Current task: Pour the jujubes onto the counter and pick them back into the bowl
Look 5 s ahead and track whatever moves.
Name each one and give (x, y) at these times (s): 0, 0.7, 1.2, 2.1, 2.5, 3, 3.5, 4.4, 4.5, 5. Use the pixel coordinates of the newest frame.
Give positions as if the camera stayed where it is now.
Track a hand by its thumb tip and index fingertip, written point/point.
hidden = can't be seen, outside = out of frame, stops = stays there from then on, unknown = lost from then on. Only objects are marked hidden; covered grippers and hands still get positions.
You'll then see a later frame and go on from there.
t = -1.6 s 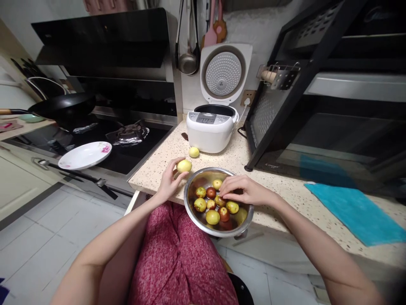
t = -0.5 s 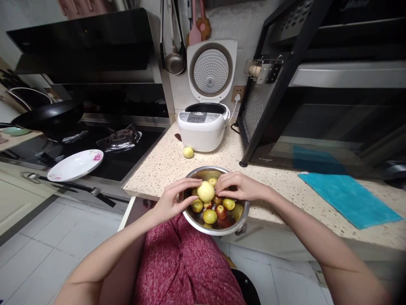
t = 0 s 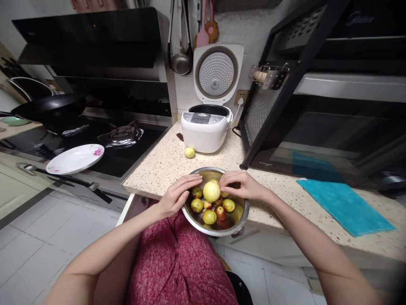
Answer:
stainless steel bowl: (215, 202) (213, 201) (211, 201) (212, 202) (213, 201) (213, 201) (213, 201) (214, 200) (214, 200) (222, 189)
large pale yellow jujube: (190, 152) (183, 153) (183, 164) (209, 165) (222, 180) (220, 200) (217, 200) (164, 173) stops
left hand: (189, 193)/(202, 182) (184, 194)/(200, 184) (185, 193)/(200, 185) (183, 193)/(200, 186) (182, 195)/(199, 186) (182, 195)/(200, 185) (182, 196)/(200, 183) (182, 203)/(199, 184) (182, 201)/(198, 181) (192, 216)/(206, 197)
right hand: (221, 191)/(221, 194) (195, 161)/(188, 153) (188, 163)/(183, 158) (218, 172)/(215, 159) (232, 190)/(227, 175) (233, 216)/(219, 199) (227, 212)/(213, 199) (221, 176)/(219, 171) (221, 177)/(219, 173) (228, 168)/(224, 164)

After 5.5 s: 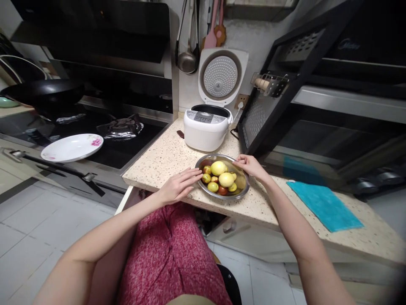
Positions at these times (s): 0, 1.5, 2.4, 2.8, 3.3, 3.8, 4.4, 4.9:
stainless steel bowl: (221, 178) (215, 164) (219, 161) (225, 159) (225, 156) (228, 157) (238, 182) (237, 188)
left hand: (192, 189)/(204, 177) (204, 179)/(199, 154) (204, 179)/(202, 158) (197, 165)/(187, 146) (179, 139)/(174, 136) (183, 140)/(183, 138) (133, 161)/(139, 151) (129, 178)/(138, 170)
right hand: (230, 164)/(236, 165) (226, 149)/(224, 142) (229, 145)/(227, 139) (231, 141)/(227, 135) (228, 139)/(227, 133) (232, 140)/(231, 134) (258, 172)/(254, 163) (254, 181)/(255, 173)

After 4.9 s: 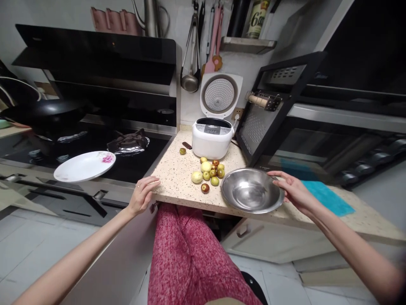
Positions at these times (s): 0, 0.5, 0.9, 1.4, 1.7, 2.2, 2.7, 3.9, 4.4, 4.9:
stainless steel bowl: (252, 191) (244, 203) (243, 208) (247, 205) (246, 205) (241, 213) (238, 212) (242, 216) stops
green jujube with brown patch: hidden hidden hidden hidden hidden (222, 167) (232, 170) (239, 196) stops
left hand: (151, 191)/(160, 182) (188, 207)/(197, 196) (211, 194)/(218, 181) (221, 216)/(228, 196) (220, 220)/(225, 197) (213, 222)/(218, 204) (210, 220)/(216, 200) (216, 227)/(214, 211) stops
right hand: (269, 182)/(266, 175) (262, 195)/(257, 183) (262, 199)/(254, 188) (255, 174)/(250, 170) (229, 167)/(222, 162) (225, 178)/(217, 175) (233, 179)/(228, 170) (232, 169)/(225, 165) (228, 172)/(221, 167) (226, 175)/(221, 170)

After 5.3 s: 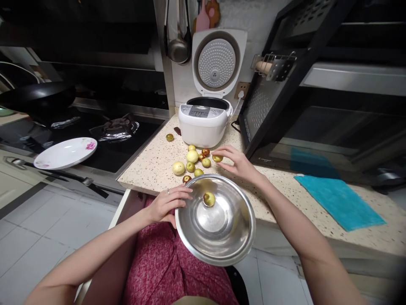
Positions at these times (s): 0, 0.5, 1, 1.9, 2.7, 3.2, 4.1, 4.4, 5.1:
yellow-green jujube: (218, 157) (215, 205) (215, 215) stops
small yellow-green jujube: (206, 163) (206, 163) (206, 163) (209, 163) (211, 162) (218, 189) (215, 195) stops
red jujube with yellow end: (187, 179) (187, 179) (187, 179) (187, 179) (187, 179) (187, 179) (187, 179) (183, 178) (172, 177)
left hand: (180, 228)/(185, 208) (179, 227)/(183, 206) (179, 229)/(185, 207) (180, 227)/(184, 206) (179, 226)/(184, 207) (180, 227)/(185, 206) (173, 193)/(183, 179) (183, 193)/(190, 178) (174, 186)/(177, 178)
right hand: (218, 165)/(210, 156) (221, 214)/(208, 205) (220, 221)/(208, 219) (212, 167)/(203, 163) (213, 167)/(207, 162) (220, 195)/(213, 192) (212, 188)/(196, 182) (216, 185)/(199, 182) (213, 184)/(198, 180)

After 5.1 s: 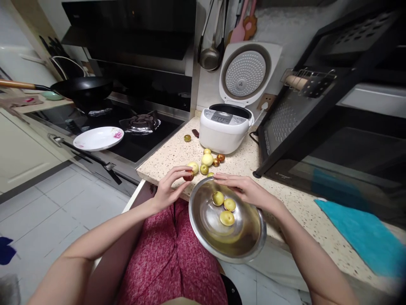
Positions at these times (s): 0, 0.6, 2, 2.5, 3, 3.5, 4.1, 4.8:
stainless steel bowl: (227, 219) (227, 216) (225, 215) (217, 208) stops
red jujube with yellow end: (188, 175) (202, 201) stops
small olive-green jujube: (187, 138) hidden (187, 138) (187, 138) (189, 141) (194, 151) (204, 175) (214, 199)
left hand: (190, 184)/(194, 176) (202, 202)/(212, 209) (186, 148)/(189, 135) (187, 147)/(191, 134) (190, 148)/(193, 136) (189, 152)/(192, 149) (213, 187)/(213, 157) (193, 229)/(207, 205)
right hand: (226, 190)/(212, 182) (226, 186)/(213, 177) (226, 182)/(213, 172) (228, 179)/(213, 169) (226, 179)/(211, 171) (224, 179)/(212, 172) (216, 186)/(205, 176) (219, 203)/(210, 198)

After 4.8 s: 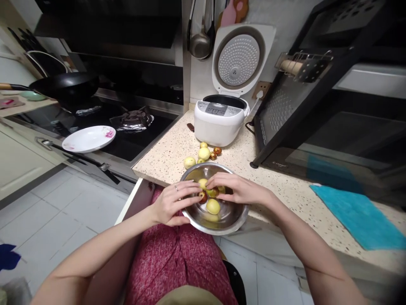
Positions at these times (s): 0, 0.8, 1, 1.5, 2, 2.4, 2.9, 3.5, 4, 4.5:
dark red jujube: (218, 151) (218, 151) (218, 151) (221, 154) (227, 157) (230, 153) (216, 183) stops
left hand: (192, 224)/(205, 200) (199, 228)/(198, 213) (196, 231)/(196, 215) (197, 230)/(199, 213) (197, 225)/(200, 210) stops
right hand: (217, 196)/(208, 192) (219, 183)/(214, 181) (230, 156)/(222, 151) (227, 156)/(218, 148) (224, 160)/(223, 153) (225, 158)/(227, 151) (217, 188)/(207, 183) (219, 178)/(212, 173) (229, 159)/(222, 148) (229, 160)/(220, 150)

